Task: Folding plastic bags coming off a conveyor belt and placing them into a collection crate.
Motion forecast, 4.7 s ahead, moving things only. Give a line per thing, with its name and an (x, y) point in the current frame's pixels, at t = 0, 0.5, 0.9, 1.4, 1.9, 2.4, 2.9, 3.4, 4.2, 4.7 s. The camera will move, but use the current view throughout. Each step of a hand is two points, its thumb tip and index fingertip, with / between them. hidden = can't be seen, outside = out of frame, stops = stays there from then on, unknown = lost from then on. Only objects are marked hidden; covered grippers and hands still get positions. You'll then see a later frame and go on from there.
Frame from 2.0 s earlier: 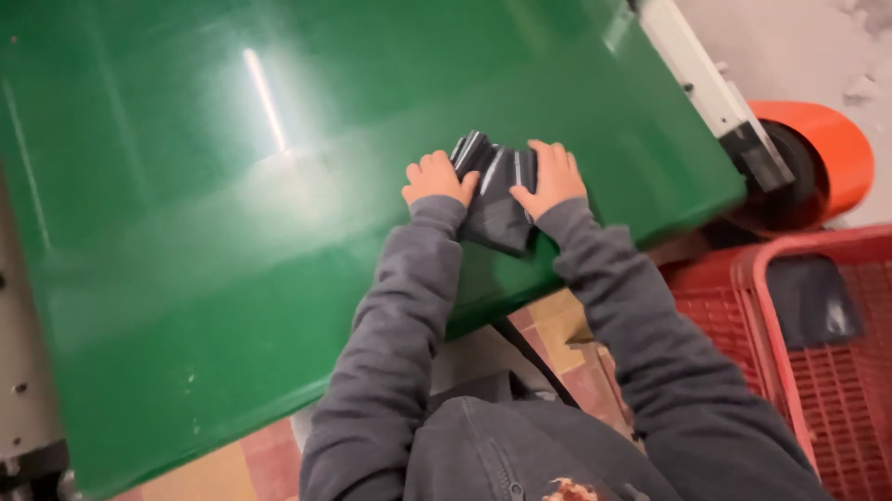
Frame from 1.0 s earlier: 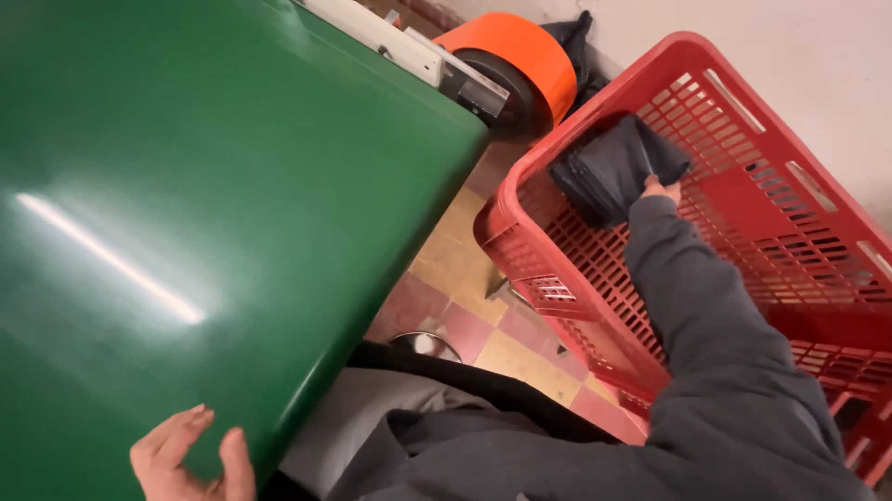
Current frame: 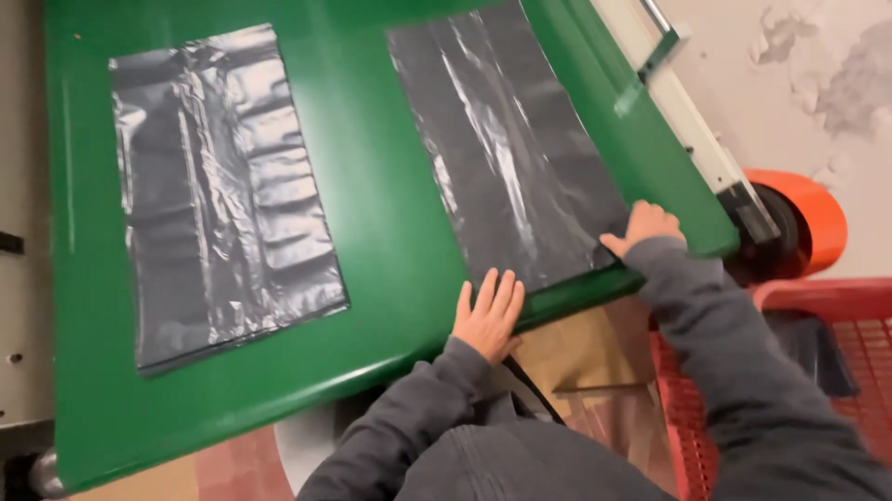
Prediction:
black plastic bag: (505, 146) (500, 143) (489, 204) (472, 198) (467, 185) (463, 204) (472, 218) (476, 230) (481, 229) (469, 228)
left hand: (517, 341)/(517, 283) (531, 305)/(504, 257) (441, 336)/(442, 317) (392, 167)/(384, 176) (399, 170)/(378, 158) (347, 197)/(406, 195) (460, 218)/(440, 182) (423, 303)/(417, 288) (433, 236)/(417, 238) (316, 325)/(273, 288)
right hand: (602, 238)/(637, 210) (612, 192)/(629, 179) (656, 260)/(670, 262) (519, 130)/(533, 122) (495, 127)/(500, 109) (543, 209)/(535, 200) (476, 224)/(470, 196) (465, 291)/(463, 237) (539, 247)/(527, 241) (323, 256)/(304, 244)

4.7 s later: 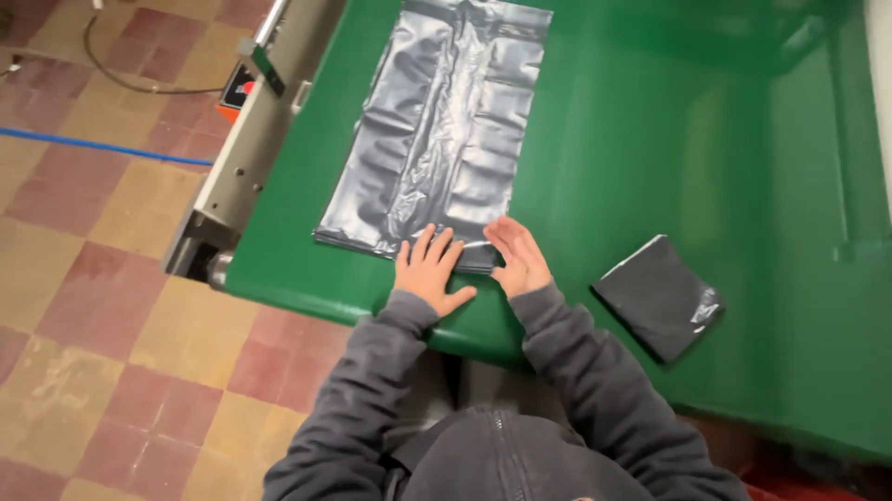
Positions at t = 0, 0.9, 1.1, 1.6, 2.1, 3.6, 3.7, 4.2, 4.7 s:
black plastic bag: (658, 298) (658, 298) (658, 298) (658, 298) (658, 298) (658, 298) (658, 298) (675, 297) (748, 372)
black plastic bag: (443, 136) (490, 223) (493, 212) (494, 205) (472, 223) (497, 240) (494, 249) (661, 290) (716, 354)
left hand: (471, 289)/(456, 239) (402, 180)/(406, 185) (418, 162)/(416, 167) (457, 175)/(437, 155) (364, 173)/(408, 182) (474, 223)/(454, 207) (477, 221)/(460, 202) (655, 255)/(633, 233) (733, 364)/(755, 340)
right hand: (517, 239)/(502, 219) (581, 204)/(587, 193) (567, 147)/(575, 139) (549, 151)/(564, 134) (540, 248)/(532, 239) (520, 337)/(540, 302) (521, 335)/(547, 300) (703, 304)/(767, 292) (766, 383)/(823, 339)

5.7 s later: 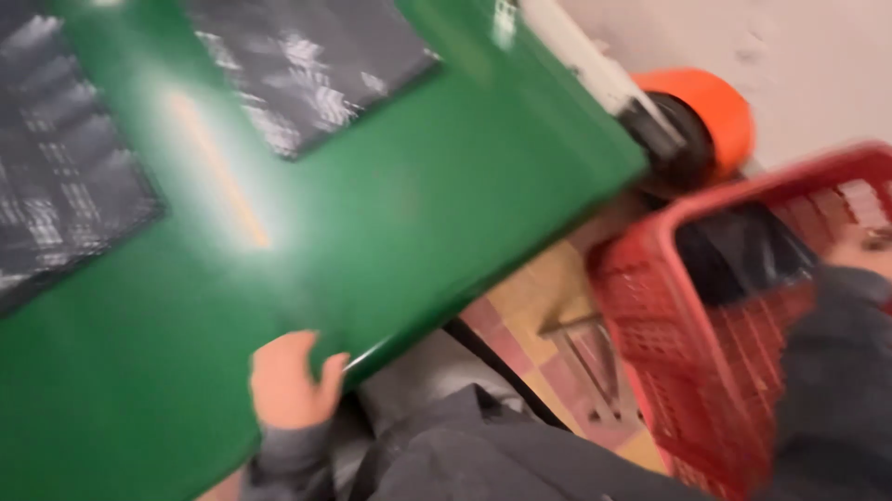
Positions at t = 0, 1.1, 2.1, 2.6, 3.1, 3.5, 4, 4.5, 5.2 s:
black plastic bag: (314, 56) (338, 133) (348, 182) (319, 180) (316, 212) (317, 213) (367, 217) (350, 226) (328, 227)
black plastic bag: (59, 167) (59, 167) (59, 167) (59, 167) (59, 167) (59, 167) (59, 167) (59, 167) outside
left hand: (342, 354)/(312, 331) (364, 287)/(360, 280) (257, 192)/(245, 193) (247, 185)/(286, 181) (264, 259)/(239, 231) (306, 292)/(283, 261) (319, 215)/(345, 234) (300, 276)/(253, 263) (181, 412)/(155, 401)
right hand: (828, 227)/(819, 234) (490, 146)/(498, 115) (372, 98)/(374, 58) (342, 98)/(339, 83) (421, 206)/(407, 199) (342, 280)/(304, 252) (429, 253)/(428, 255) (383, 214)/(388, 192) (207, 378)/(173, 369)

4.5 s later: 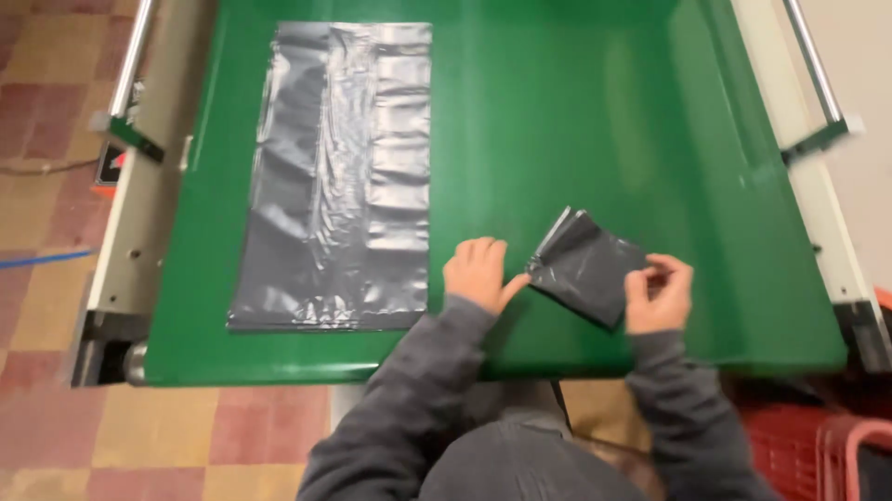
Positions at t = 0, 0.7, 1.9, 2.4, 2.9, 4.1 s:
black plastic bag: (588, 267) (586, 261) (586, 261) (586, 261) (586, 261) (608, 256)
black plastic bag: (341, 174) (338, 178) (419, 193) (399, 228) (417, 241) (609, 251)
left hand: (524, 280)/(498, 244) (366, 319)/(360, 299) (393, 181)/(373, 162) (287, 221)/(304, 204) (383, 300)/(377, 294) (579, 231)/(552, 223)
right hand: (618, 275)/(629, 259) (412, 311)/(400, 288) (464, 126)/(468, 112) (470, 247)/(459, 242) (408, 307)/(394, 281) (639, 244)/(679, 226)

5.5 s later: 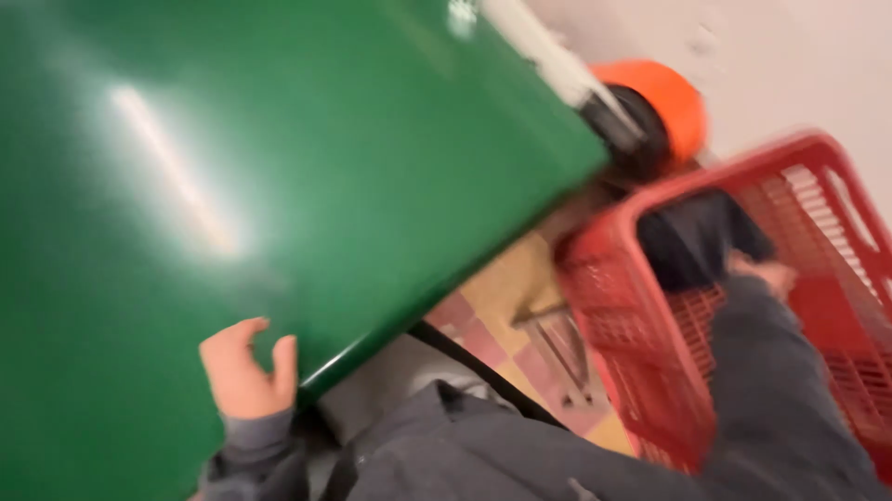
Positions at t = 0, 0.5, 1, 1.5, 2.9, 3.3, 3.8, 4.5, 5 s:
black plastic bag: (701, 239) (659, 224) stops
black plastic bag: hidden outside outside (250, 151) (282, 210) (266, 222) (242, 278) (278, 288) (244, 285)
left hand: (289, 340)/(261, 324) (260, 378)/(223, 366) (284, 382)/(250, 365) (405, 317)/(370, 266) (236, 218)/(226, 226) (295, 208)/(291, 195) (198, 290)/(253, 262) (357, 287)/(313, 249) (317, 356)/(312, 346)
right hand: (737, 253)/(761, 272) (394, 247)/(385, 217) (409, 285)/(405, 259) (480, 176)/(515, 144) (346, 119)/(355, 94) (327, 127)/(325, 109) (412, 241)/(395, 242) (330, 274)/(315, 226) (347, 343)/(310, 308)

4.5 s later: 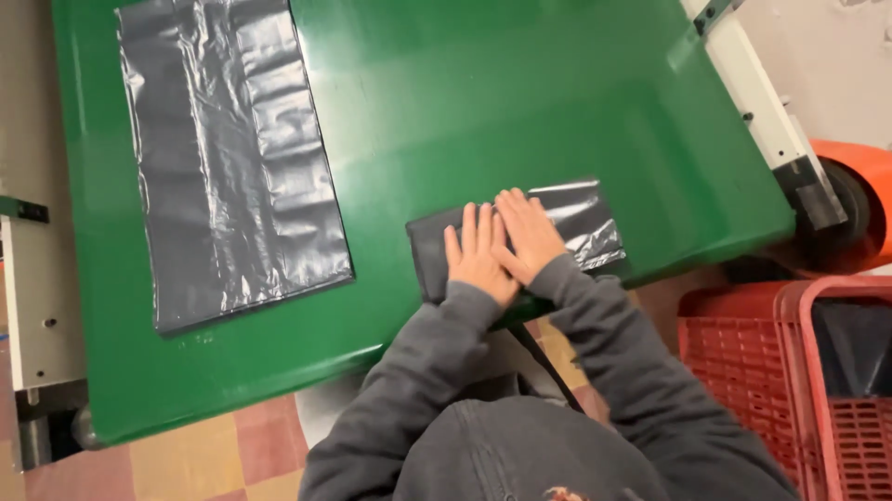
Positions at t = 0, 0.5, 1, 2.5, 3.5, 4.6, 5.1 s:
black plastic bag: (516, 239) (497, 227) (509, 215) (496, 227) stops
black plastic bag: (230, 153) (230, 153) (230, 153) (308, 212) (329, 177) (321, 205) (364, 224)
left hand: (516, 264)/(494, 214) (457, 311)/(454, 300) (469, 217)/(454, 222) (231, 316)/(225, 318) (227, 179)/(289, 173) (291, 280)/(288, 273) (280, 210)/(332, 240)
right hand: (499, 242)/(504, 193) (487, 311)/(472, 265) (539, 228)/(526, 222) (433, 225)/(426, 218) (343, 113)/(341, 97) (348, 268)/(316, 237) (401, 270)/(395, 244)

